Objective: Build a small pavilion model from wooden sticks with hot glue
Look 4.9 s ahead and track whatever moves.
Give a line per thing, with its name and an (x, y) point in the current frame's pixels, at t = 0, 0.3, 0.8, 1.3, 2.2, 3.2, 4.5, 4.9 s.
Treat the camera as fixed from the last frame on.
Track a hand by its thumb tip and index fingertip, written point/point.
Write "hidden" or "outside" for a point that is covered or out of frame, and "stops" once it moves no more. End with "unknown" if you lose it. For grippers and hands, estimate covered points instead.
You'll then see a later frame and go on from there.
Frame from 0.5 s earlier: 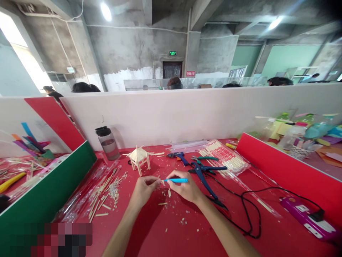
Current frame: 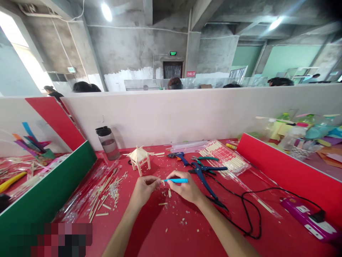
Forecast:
light blue pen: (177, 181) (177, 181) (178, 179) (188, 181) (183, 179) (175, 184) (173, 177) (173, 176)
thin wooden stick: (161, 181) (161, 180) (161, 180) (162, 180) (164, 178) (164, 176) stops
left hand: (163, 180)/(162, 184) (162, 180)/(162, 184) (162, 180)/(162, 184) (162, 179)/(162, 182) (163, 178)/(163, 180) (162, 177)/(162, 176) stops
right hand: (169, 181)/(168, 182) (169, 181)/(168, 182) (170, 179)/(168, 180) (183, 188)/(181, 180) (171, 181)/(174, 177) (162, 186)/(169, 183) (166, 179)/(163, 178) (165, 180)/(163, 178)

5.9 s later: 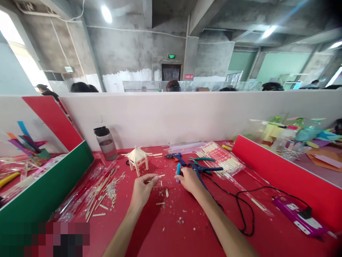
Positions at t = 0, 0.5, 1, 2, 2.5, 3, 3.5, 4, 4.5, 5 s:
light blue pen: (178, 169) (177, 166) (169, 172) stops
dark blue long-handled cutters: (201, 176) (201, 176) (198, 170) (179, 178) (159, 198) (156, 196) (157, 194) (157, 193) (157, 192) (161, 188)
thin wooden stick: (161, 176) (160, 177) (162, 178) (154, 171) (149, 171) (149, 171) (149, 171) (150, 171) (150, 171) hidden
left hand: (160, 177)/(159, 177) (159, 177)/(159, 178) (161, 177)/(161, 179) (152, 172)/(153, 173) stops
right hand: (176, 176)/(179, 177) (176, 174)/(176, 174) (190, 166)/(190, 163) (178, 167)/(175, 163) (159, 182)/(156, 181) (158, 182)/(155, 181) (159, 182)/(156, 179) (160, 182)/(155, 180) (159, 182)/(155, 179) (163, 178)/(160, 178)

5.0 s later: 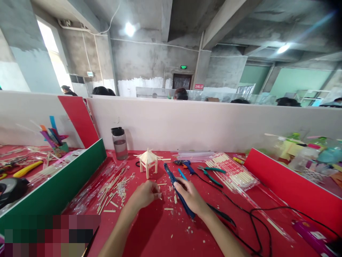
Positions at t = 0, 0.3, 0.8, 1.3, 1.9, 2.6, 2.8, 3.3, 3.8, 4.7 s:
right hand: (174, 182)/(171, 182) (177, 180)/(173, 181) (180, 176)/(175, 178) (180, 177)/(175, 178) (180, 177)/(175, 180) (175, 185)/(172, 184) (176, 185)/(171, 187) (176, 185)/(172, 191) (176, 186)/(175, 194) (176, 190)/(176, 198)

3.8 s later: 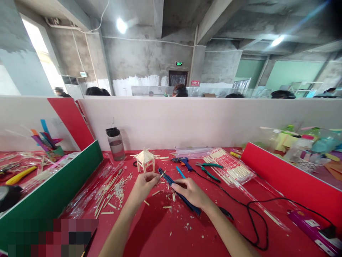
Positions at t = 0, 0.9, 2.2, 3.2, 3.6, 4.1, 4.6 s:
thin wooden stick: (162, 174) (160, 179) (156, 185) (157, 185) (156, 184) (156, 185) hidden
left hand: (161, 176)/(162, 180) (158, 181)/(161, 171) (158, 190)/(163, 182) (158, 189)/(163, 183) (159, 189)/(163, 184) (157, 189)/(163, 183) (156, 189)/(163, 184)
right hand: (173, 184)/(172, 193) (173, 188)/(173, 196) (169, 192)/(167, 195) (169, 192)/(166, 195) (169, 192)/(165, 194) (167, 189)/(171, 197) (170, 184)/(172, 194)

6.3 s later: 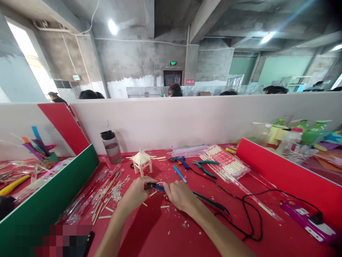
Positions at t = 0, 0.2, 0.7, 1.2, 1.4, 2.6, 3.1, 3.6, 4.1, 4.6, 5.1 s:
dark blue long-handled cutters: (171, 192) (172, 193) (183, 183) (195, 179) (194, 179) (196, 185) stops
short wooden stick piece: hidden hidden (171, 195) (171, 195) (171, 195) (171, 196) (170, 194) (167, 185) stops
left hand: (151, 189)/(159, 184) (152, 189)/(159, 182) (143, 187)/(151, 184) (136, 192)/(142, 187) (139, 190)/(139, 189) (143, 209)/(144, 206) (144, 209)/(144, 210) (151, 198)/(152, 201) (164, 184)/(163, 186) stops
right hand: (164, 183)/(170, 193) (166, 184)/(174, 194) (174, 181)/(181, 182) (191, 177)/(198, 174) (191, 179)/(196, 174) (172, 199)/(172, 197) (174, 195)/(171, 197) (168, 185)/(166, 186) (166, 183)/(165, 182) stops

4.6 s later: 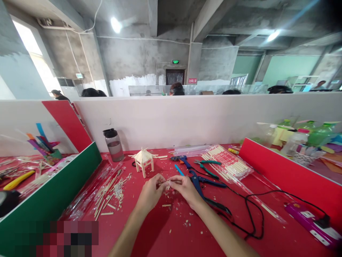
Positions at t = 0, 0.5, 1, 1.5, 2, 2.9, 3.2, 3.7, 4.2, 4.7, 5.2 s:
short wooden stick piece: (169, 183) (169, 182) (172, 180) (171, 181) (171, 182) (170, 184) (170, 185) (170, 186) (170, 186) (170, 187) (170, 190)
left hand: (167, 183)/(165, 185) (167, 184)/(166, 186) (166, 183)/(169, 180) (165, 183)/(170, 182) (169, 186)/(171, 176) (169, 190)/(172, 180) (169, 190)/(173, 180) (169, 189)/(172, 181) (168, 190)/(173, 181) (169, 191)/(174, 180) (169, 195)/(175, 186)
right hand: (168, 182)/(167, 182) (169, 182)/(169, 181) (171, 177)/(172, 177) (171, 179)/(172, 177) (171, 178)/(172, 176) (169, 183)/(169, 178) (170, 184)/(169, 178) (170, 184)/(167, 178) (169, 186)/(167, 179) (168, 187)/(167, 179) (168, 190)/(166, 181)

